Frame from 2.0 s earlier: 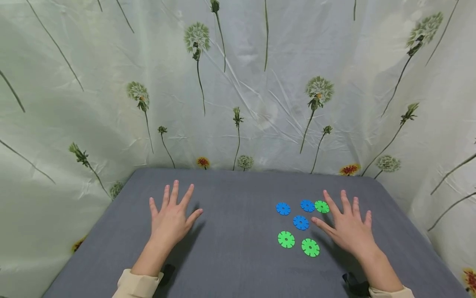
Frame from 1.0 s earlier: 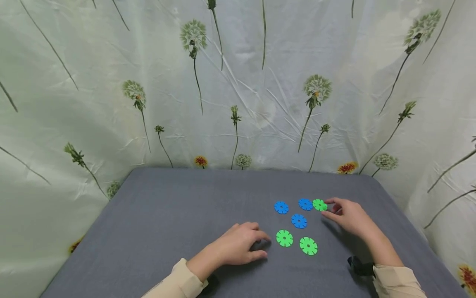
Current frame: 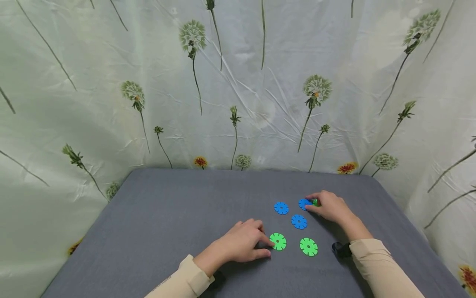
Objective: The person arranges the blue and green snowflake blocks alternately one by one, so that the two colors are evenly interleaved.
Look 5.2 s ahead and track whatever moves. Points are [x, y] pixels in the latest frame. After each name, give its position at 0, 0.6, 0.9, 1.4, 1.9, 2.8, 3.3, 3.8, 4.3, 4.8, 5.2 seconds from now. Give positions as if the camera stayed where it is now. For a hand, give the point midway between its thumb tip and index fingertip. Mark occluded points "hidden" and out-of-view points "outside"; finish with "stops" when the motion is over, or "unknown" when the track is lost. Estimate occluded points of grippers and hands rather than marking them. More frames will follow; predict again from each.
green snowflake block: [277, 242] [275, 242] [275, 242] [274, 243] [274, 242] [269, 242] [223, 199] [194, 191] [198, 191] stops
left hand: [271, 256] [275, 246] [276, 246] [273, 248] [274, 247] [269, 247] [223, 203] [195, 193] stops

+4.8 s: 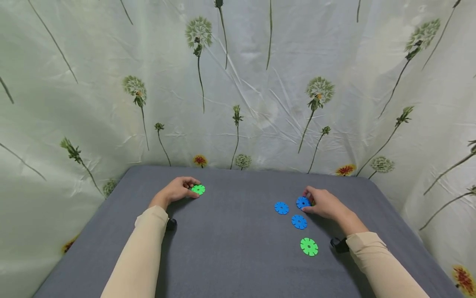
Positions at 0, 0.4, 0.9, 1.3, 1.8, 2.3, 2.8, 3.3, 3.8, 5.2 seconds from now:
blue snowflake block: [303, 203] [302, 203] [301, 204] [300, 204] [299, 196] [270, 183] [242, 186] [221, 191] [216, 190] [215, 191]
right hand: [302, 206] [299, 207] [298, 208] [296, 208] [295, 199] [266, 186] [237, 188] [216, 192] [210, 191] [210, 191]

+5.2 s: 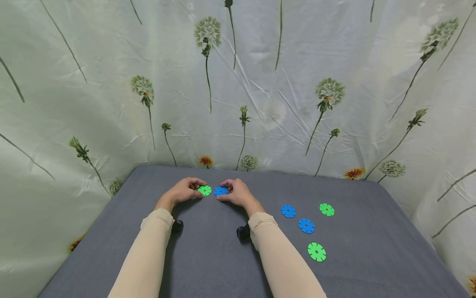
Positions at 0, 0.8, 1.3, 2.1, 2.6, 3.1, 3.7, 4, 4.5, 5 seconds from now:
left hand: [203, 192] [203, 192] [203, 192] [214, 191] [219, 193] stops
right hand: [215, 192] [218, 192] [226, 192] [262, 190] [300, 196] [319, 203] [325, 208] stops

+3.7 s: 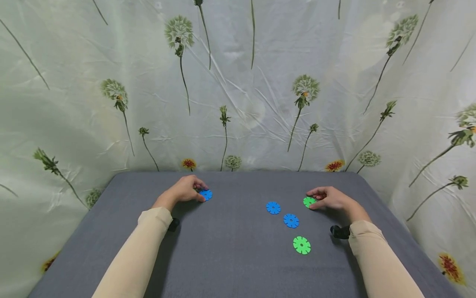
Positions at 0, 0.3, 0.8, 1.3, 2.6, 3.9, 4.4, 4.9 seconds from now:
green snowflake block: [310, 202] [310, 202] [310, 202] [310, 202] [310, 201] [296, 190] [271, 184] [248, 187]
right hand: [308, 203] [308, 204] [308, 204] [308, 203] [307, 203] [293, 193] [268, 187] [244, 189]

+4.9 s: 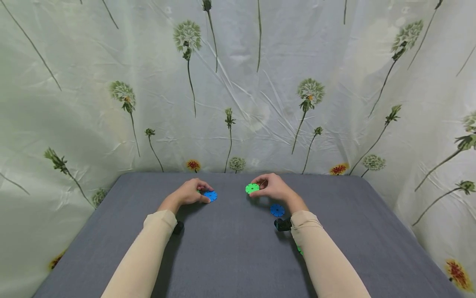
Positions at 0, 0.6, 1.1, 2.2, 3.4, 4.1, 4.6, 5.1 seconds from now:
green snowflake block: [252, 189] [236, 192] [228, 196] stops
left hand: [209, 197] [209, 197] [209, 197] [209, 198] [210, 197] [210, 198] [211, 197] [221, 197]
right hand: [249, 191] [232, 194] [224, 198] [223, 199] [222, 198] [226, 196] [237, 196] [254, 200]

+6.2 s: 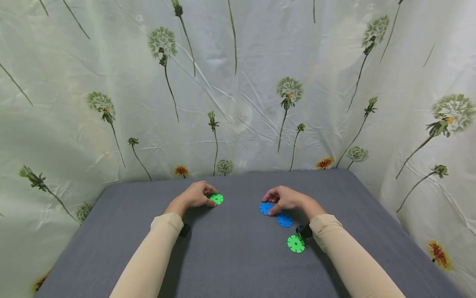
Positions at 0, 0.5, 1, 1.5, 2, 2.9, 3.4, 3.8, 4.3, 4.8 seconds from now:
blue snowflake block: [267, 209] [266, 209] [266, 206] [266, 206] [265, 206] [247, 198] [233, 197] stops
right hand: [263, 210] [264, 210] [263, 208] [263, 209] [262, 208] [244, 201] [230, 199] stops

